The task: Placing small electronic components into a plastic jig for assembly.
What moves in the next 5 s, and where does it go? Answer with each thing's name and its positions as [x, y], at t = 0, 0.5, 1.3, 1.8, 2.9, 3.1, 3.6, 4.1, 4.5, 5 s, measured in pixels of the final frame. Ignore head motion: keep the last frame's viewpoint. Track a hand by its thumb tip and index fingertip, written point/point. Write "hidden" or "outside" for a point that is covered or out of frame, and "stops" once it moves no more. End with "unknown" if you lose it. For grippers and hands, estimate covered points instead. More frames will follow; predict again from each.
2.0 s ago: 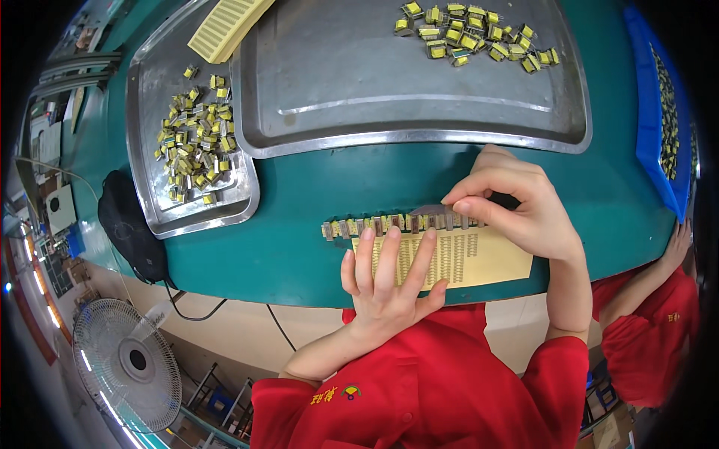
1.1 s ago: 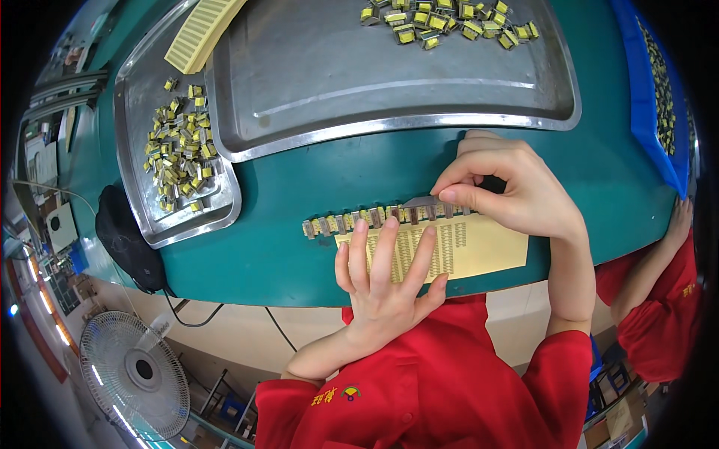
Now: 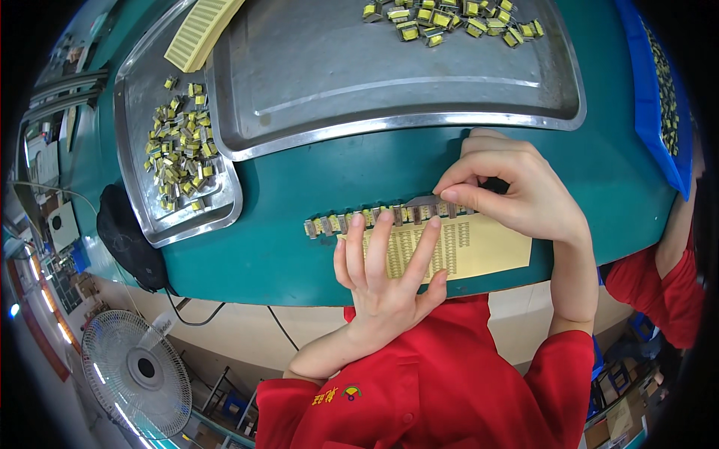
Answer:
small metal knife blade: [428, 201] [430, 197] [420, 136] [418, 119] [484, 215] [491, 234] [484, 250] [469, 257] [469, 253] [471, 247]
left hand: [436, 265]/[431, 224] [439, 263]/[431, 223] [403, 237]/[396, 206] [403, 233]/[401, 196] [428, 280]/[432, 271] [434, 279]/[443, 268] [450, 278]/[461, 254] [438, 273]/[453, 249] [437, 274]/[454, 250] unknown
right hand: [450, 198]/[449, 191] [454, 194]/[449, 187] [451, 141]/[430, 133] [445, 124]/[424, 117] [499, 234]/[495, 220] [498, 252]/[498, 240] [488, 269]/[494, 256] [470, 276]/[476, 258] [471, 273]/[476, 254] [469, 268]/[477, 248]

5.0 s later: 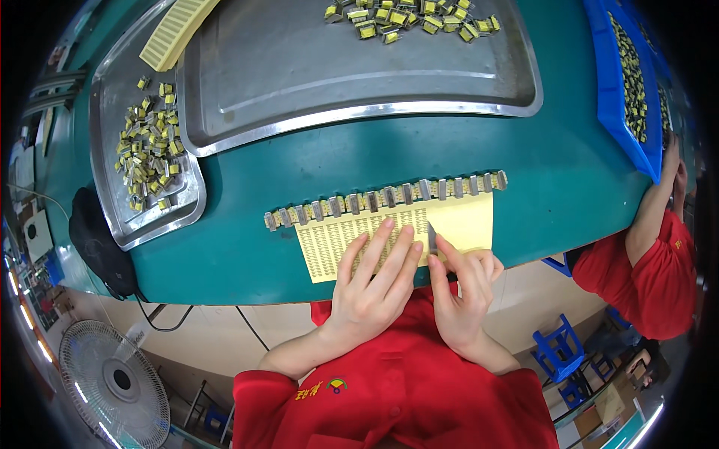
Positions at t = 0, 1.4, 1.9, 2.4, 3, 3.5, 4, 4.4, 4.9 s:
small metal knife blade: [433, 238] [432, 229] [432, 227] [429, 225] stops
right hand: [432, 259]/[439, 239] [433, 249]/[439, 229] [433, 248]/[439, 228] [431, 246]/[437, 226] [429, 245]/[436, 225] [431, 244]/[434, 230] stops

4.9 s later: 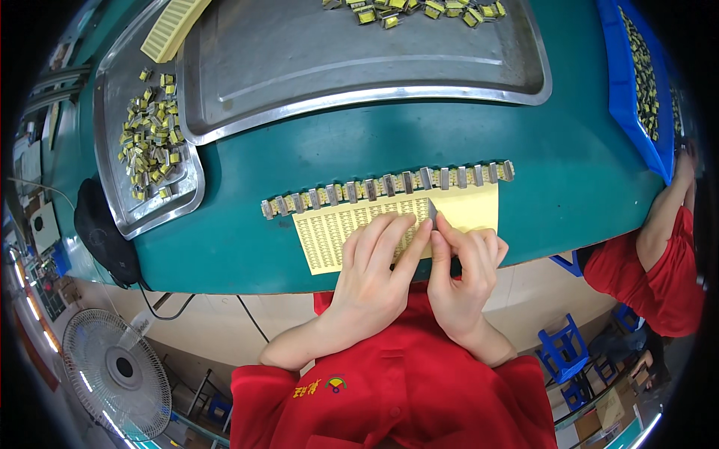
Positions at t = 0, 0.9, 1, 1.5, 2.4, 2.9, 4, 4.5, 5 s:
small metal knife blade: [433, 213] [427, 220] [423, 220] [435, 224] [443, 163] [437, 173] [432, 177] stops
left hand: [401, 262]/[423, 222] [394, 256]/[409, 230] [396, 257]/[409, 233] [394, 258]/[409, 233] [410, 236]/[404, 201] [411, 237]/[405, 202] unknown
right hand: [439, 234]/[439, 221] [423, 239]/[430, 229] [420, 242]/[426, 233] [433, 246]/[437, 242] [464, 165]/[463, 149] [454, 169]/[453, 161] stops

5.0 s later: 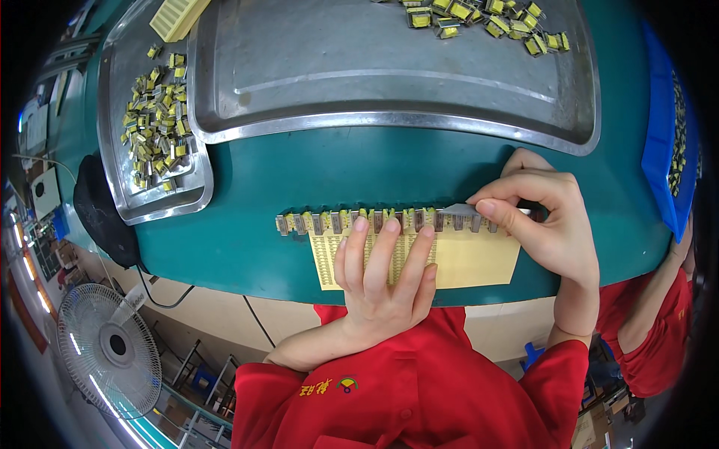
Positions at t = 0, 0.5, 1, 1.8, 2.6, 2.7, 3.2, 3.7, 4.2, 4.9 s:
small metal knife blade: [461, 210] [461, 210] [461, 208] [481, 184] [475, 202] [474, 202] [474, 203] [473, 204] [474, 203] [473, 196]
left hand: [427, 265]/[429, 228] [427, 264]/[437, 225] [428, 264]/[436, 224] [421, 266]/[423, 230] [435, 264]/[445, 227] [435, 264]/[445, 227] unknown
right hand: [481, 209]/[479, 199] [481, 209]/[481, 200] [482, 203]/[480, 196] [500, 189]/[490, 178] [493, 197]/[494, 194] [492, 199]/[493, 192] [490, 196]/[492, 192] stops

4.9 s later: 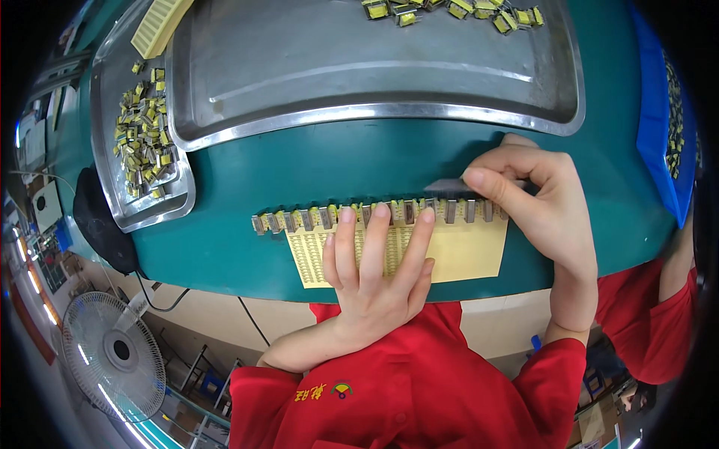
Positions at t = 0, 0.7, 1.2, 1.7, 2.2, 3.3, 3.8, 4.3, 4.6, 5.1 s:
small metal knife blade: [449, 185] [465, 199] [461, 198] [461, 198] [461, 198] [481, 181] [476, 195] stops
right hand: [468, 179]/[473, 179] [484, 191]/[492, 194] [481, 193]/[492, 194] [482, 192]/[494, 196] [481, 194]/[494, 196] [501, 171]/[507, 179] [494, 188]/[505, 190] stops

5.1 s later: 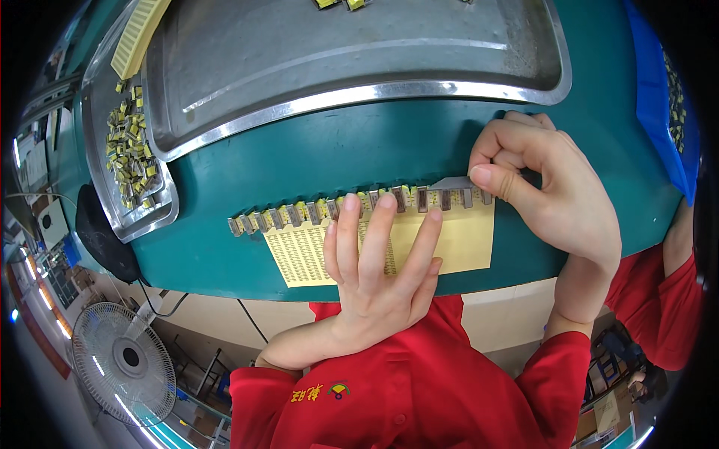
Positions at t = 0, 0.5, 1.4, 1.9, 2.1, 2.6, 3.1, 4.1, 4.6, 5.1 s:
small metal knife blade: [455, 183] [454, 183] [473, 170] [466, 182] [466, 182] [464, 182] [462, 181] [465, 171] [478, 172] [475, 181]
right hand: [477, 173]/[487, 171] [478, 173]/[487, 170] [493, 159]/[501, 159] [488, 168]/[497, 167] [487, 169]/[497, 169] [485, 171]/[496, 168] [486, 169]/[497, 166] [487, 159]/[494, 154] [498, 160]/[505, 161] [495, 168]/[501, 170]

